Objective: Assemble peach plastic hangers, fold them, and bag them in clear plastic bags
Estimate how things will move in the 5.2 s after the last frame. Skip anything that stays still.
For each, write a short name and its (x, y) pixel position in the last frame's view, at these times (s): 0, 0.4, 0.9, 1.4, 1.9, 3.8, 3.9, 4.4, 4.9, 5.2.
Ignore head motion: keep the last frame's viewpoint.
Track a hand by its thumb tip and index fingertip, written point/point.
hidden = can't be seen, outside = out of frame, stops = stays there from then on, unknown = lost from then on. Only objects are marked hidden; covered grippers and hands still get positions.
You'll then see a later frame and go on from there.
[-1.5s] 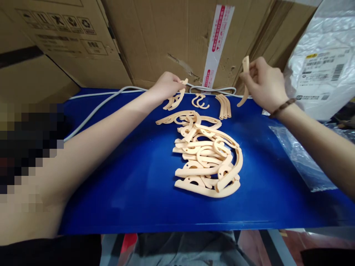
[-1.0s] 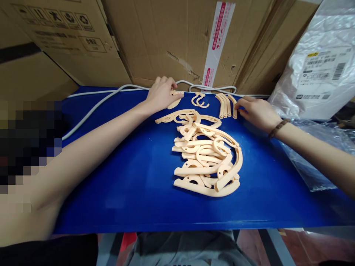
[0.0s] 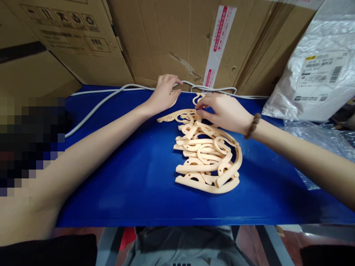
peach folding hanger: (184, 115) (179, 118) (199, 91) (220, 81) (217, 112) hidden (255, 97) (213, 81) (201, 89) (201, 84)
left hand: (180, 91)/(183, 85) (173, 72)/(176, 71) (160, 41)/(176, 56) (208, 66)/(219, 99) (215, 86)/(212, 110) (187, 86)/(183, 87) (201, 80)/(198, 93) (204, 88)/(214, 87) (212, 86)/(214, 90) (205, 94)/(210, 91)
right hand: (199, 110)/(197, 109) (171, 120)/(171, 115) (176, 53)/(181, 60) outside (215, 92)/(218, 96) unknown

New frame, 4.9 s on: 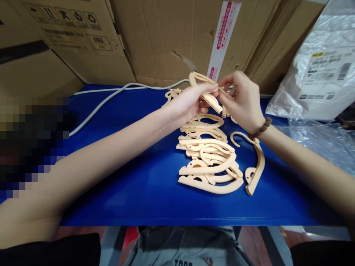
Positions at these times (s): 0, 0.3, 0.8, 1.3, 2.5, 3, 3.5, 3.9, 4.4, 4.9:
peach folding hanger: (204, 87) (204, 83) (210, 84) (219, 87) (203, 92) (220, 86) (233, 74) (264, 91) (261, 87) (217, 69)
peach hanger hook: hidden hidden hidden hidden hidden (201, 93) (205, 90) (203, 70) (197, 97) (195, 100)
peach hanger end piece: hidden hidden hidden hidden hidden hidden hidden (323, 105) (279, 135) (191, 94)
left hand: (216, 84)/(218, 88) (209, 92)/(213, 89) (212, 95)/(221, 94) (207, 97)/(213, 95) (220, 68)/(207, 92) (207, 69)/(207, 79) (217, 63)/(211, 81) (202, 75)/(203, 86) (204, 89)/(198, 93) (197, 82)/(203, 85)
right hand: (218, 90)/(219, 87) (221, 92)/(222, 78) (220, 85)/(223, 85) (223, 86)/(221, 98) (225, 78)/(220, 96) (221, 84)/(221, 87) (230, 71)/(226, 72) (244, 59)/(235, 69) (256, 56)/(243, 56) (241, 67)/(237, 66)

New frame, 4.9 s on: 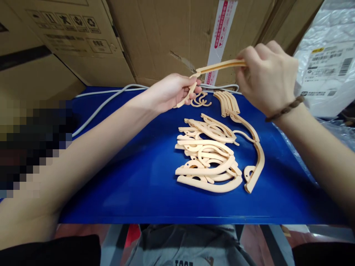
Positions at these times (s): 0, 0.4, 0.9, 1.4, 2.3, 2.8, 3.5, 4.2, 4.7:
peach folding hanger: (214, 68) (216, 77) (250, 86) (246, 97) (240, 103) (237, 103) hidden hidden (236, 103)
peach folding hanger: (256, 143) (256, 143) (256, 143) (256, 143) (256, 143) (256, 143) (258, 136) (257, 125) (259, 119)
peach hanger end piece: (189, 93) (194, 93) (176, 81) (170, 89) (164, 100) (164, 100) (164, 100) (164, 100) hidden
left hand: (195, 81)/(201, 84) (209, 73)/(207, 89) (181, 69)/(183, 80) unknown
right hand: (237, 65)/(234, 65) (217, 81)/(215, 86) (243, 74)/(237, 81) (250, 101)/(248, 99) (242, 106)/(237, 104) (240, 110)/(234, 107) (241, 116)/(245, 116) (241, 109)/(242, 108) (241, 92)/(243, 92)

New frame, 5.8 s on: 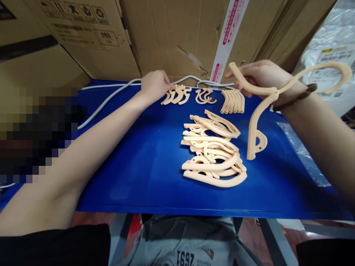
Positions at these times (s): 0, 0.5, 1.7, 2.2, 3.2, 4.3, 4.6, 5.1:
peach folding hanger: (275, 94) (206, 74) (193, 85) (195, 93) (210, 93) (259, 85) (251, 83) (219, 68)
curved peach hanger arm: hidden hidden (239, 84) (247, 102) (241, 102) stops
peach hanger hook: hidden hidden hidden hidden (196, 97) (203, 98) stops
peach hanger end piece: hidden hidden hidden hidden hidden (317, 112) (243, 122) (199, 84)
left hand: (179, 86)/(172, 86) (205, 68)/(211, 80) (191, 98)/(194, 94) (195, 99)/(195, 99) (221, 71)/(205, 85) unknown
right hand: (236, 75)/(229, 78) (247, 54)/(253, 50) (241, 86)/(242, 92) (244, 95)/(246, 98) (206, 90)/(209, 92) (247, 57)/(232, 60) (265, 42)/(263, 42) (229, 70)/(228, 68)

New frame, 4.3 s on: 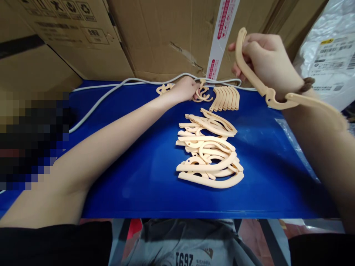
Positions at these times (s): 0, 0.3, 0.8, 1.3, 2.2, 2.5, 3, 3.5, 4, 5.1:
peach folding hanger: (255, 80) (247, 79) (213, 64) (244, 65) (264, 82) (247, 93) (241, 99) (239, 101) (240, 97) (240, 97)
peach hanger end piece: (316, 107) (240, 119) (192, 81) (180, 77) (172, 95) (172, 96) (167, 97) (167, 97) hidden hidden
right hand: (242, 51)/(227, 55) (261, 35)/(258, 34) (223, 65)/(223, 63) (234, 51)/(234, 67) (262, 81)/(262, 74) (251, 99)/(245, 98) (245, 101)/(239, 100) (242, 105)/(234, 105) (225, 120)/(222, 117) (226, 121)/(220, 119)

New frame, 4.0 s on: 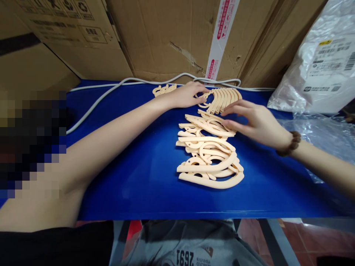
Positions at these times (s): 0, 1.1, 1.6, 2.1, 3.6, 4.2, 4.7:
peach folding hanger: (214, 124) (214, 124) (214, 124) (214, 124) (260, 97) (278, 85) (272, 86)
peach hanger end piece: hidden hidden hidden hidden (202, 83) (167, 99) (172, 97)
left hand: (206, 98)/(210, 91) (203, 99)/(202, 97) (213, 107)/(214, 104) (219, 105)/(217, 103) (210, 59)/(202, 74) (183, 85)/(175, 79) (175, 105)/(180, 93)
right hand: (225, 121)/(222, 117) (226, 121)/(220, 119) (237, 108)/(235, 102) (238, 108)/(234, 101) (222, 62)/(220, 76) (237, 64)/(225, 64) (235, 63)/(225, 61)

